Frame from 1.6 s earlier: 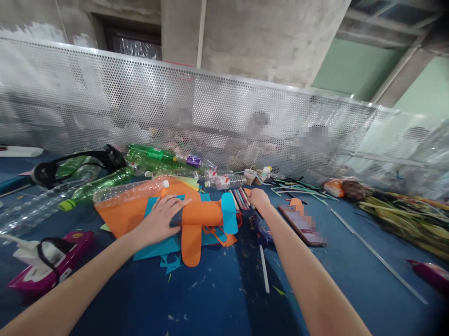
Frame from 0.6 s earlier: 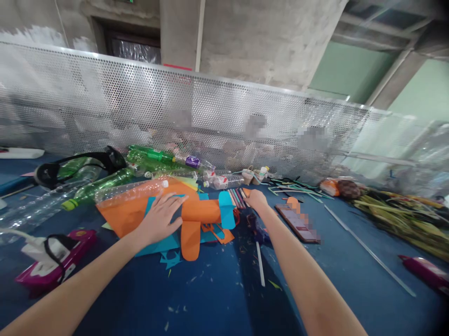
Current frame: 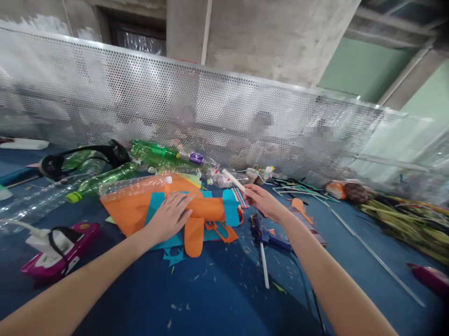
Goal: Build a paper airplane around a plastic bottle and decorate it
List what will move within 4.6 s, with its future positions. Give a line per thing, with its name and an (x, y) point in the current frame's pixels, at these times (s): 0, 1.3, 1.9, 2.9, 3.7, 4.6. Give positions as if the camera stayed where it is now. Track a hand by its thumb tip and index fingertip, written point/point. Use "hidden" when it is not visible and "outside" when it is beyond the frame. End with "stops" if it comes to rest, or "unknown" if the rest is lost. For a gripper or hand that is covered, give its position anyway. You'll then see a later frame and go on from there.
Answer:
orange and blue paper-covered bottle airplane: (205, 208) (202, 212) (204, 214) (219, 220) (218, 225) (216, 226)
cream marker pen: (235, 181) (238, 250) (259, 225) (233, 241) (233, 245) (229, 246)
left hand: (190, 211)/(195, 196) (219, 254)/(216, 258) (181, 198)/(186, 195) (204, 231)/(200, 210) (203, 280)/(209, 265) (206, 297)/(212, 269)
right hand: (245, 189)/(240, 190) (218, 240)/(226, 247) (255, 217)/(253, 220) (225, 232)/(225, 240) (224, 235)/(230, 244) (219, 237)/(229, 247)

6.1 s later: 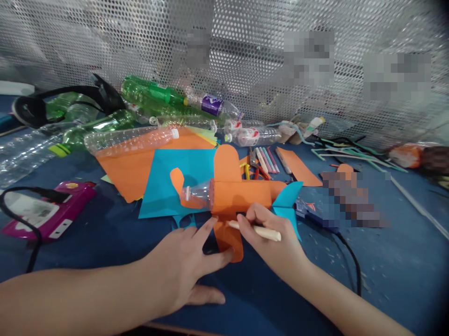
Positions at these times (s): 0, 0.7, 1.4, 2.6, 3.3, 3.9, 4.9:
right hand: (240, 216)/(254, 230) (248, 218)/(267, 233) (240, 218)/(256, 232) (236, 212)/(249, 224) (241, 213)/(252, 222) stops

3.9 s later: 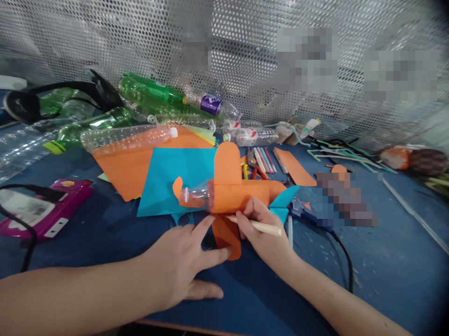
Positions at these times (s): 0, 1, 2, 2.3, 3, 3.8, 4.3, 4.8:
cream marker pen: (255, 225) (255, 225) (255, 225) (255, 227) (257, 225) (257, 224) (256, 224) (286, 238)
right hand: (237, 212)/(249, 220) (238, 213)/(250, 221) (238, 212)/(250, 222) (236, 214)/(249, 223) (238, 212)/(250, 221) (239, 213)/(251, 221) (238, 214)/(250, 222) (266, 216)/(266, 230)

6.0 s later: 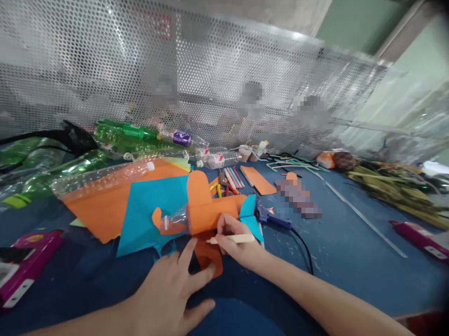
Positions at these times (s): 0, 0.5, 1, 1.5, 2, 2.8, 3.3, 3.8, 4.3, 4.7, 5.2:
cream marker pen: (231, 239) (229, 240) (227, 242) (225, 240) (226, 241) (226, 241) (226, 240) (226, 239) (226, 238) (239, 241) (299, 212)
left hand: (206, 298)/(216, 266) (205, 301)/(214, 255) (206, 303)/(214, 260) (207, 305)/(212, 258) (205, 303)/(212, 257) (204, 304)/(212, 256) (204, 299)/(211, 257) (205, 297)/(213, 260) (206, 299)/(213, 263) (220, 295)/(219, 261) (215, 308)/(213, 269)
right hand: (217, 238)/(222, 234) (215, 234)/(222, 237) (212, 234)/(221, 238) (210, 231)/(220, 239) (209, 235)/(221, 242) (210, 235)/(221, 241) (211, 234)/(223, 241) (210, 233)/(222, 240) (211, 230)/(220, 239) (228, 223)/(230, 245) (289, 202)/(279, 200)

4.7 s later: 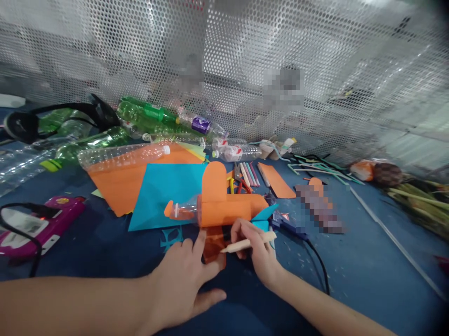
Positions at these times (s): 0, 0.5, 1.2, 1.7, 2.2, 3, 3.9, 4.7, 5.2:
cream marker pen: (248, 243) (326, 227) (293, 218) (266, 258) (237, 240) stops
dark blue hot glue gun: (281, 219) (281, 219) (280, 211) (276, 209) stops
left hand: (220, 290)/(223, 256) (213, 301)/(216, 263) (213, 289)/(217, 258) (212, 292)/(218, 258) (212, 287)/(218, 258) stops
right hand: (239, 222)/(237, 245) (316, 213)/(302, 208) (278, 219)/(283, 213) (253, 249)/(240, 239) (220, 230)/(231, 238) stops

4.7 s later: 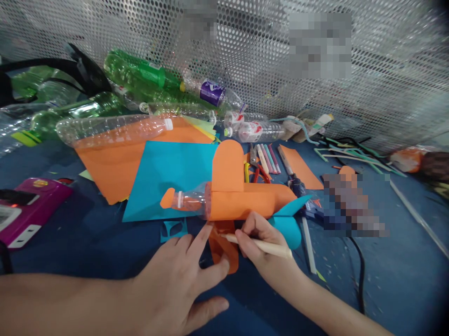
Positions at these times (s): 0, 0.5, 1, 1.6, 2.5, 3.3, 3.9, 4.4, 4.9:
cream marker pen: (256, 245) (256, 244) (257, 244) (256, 244) (254, 245) (256, 245) (270, 250) (259, 246) (259, 245)
right hand: (235, 228)/(249, 240) (234, 228)/(249, 240) (235, 227)/(249, 240) (234, 229)/(247, 241) (233, 229)/(246, 239) (235, 229)/(248, 240) (246, 228)/(253, 244) (237, 230)/(251, 241) (238, 230)/(251, 240)

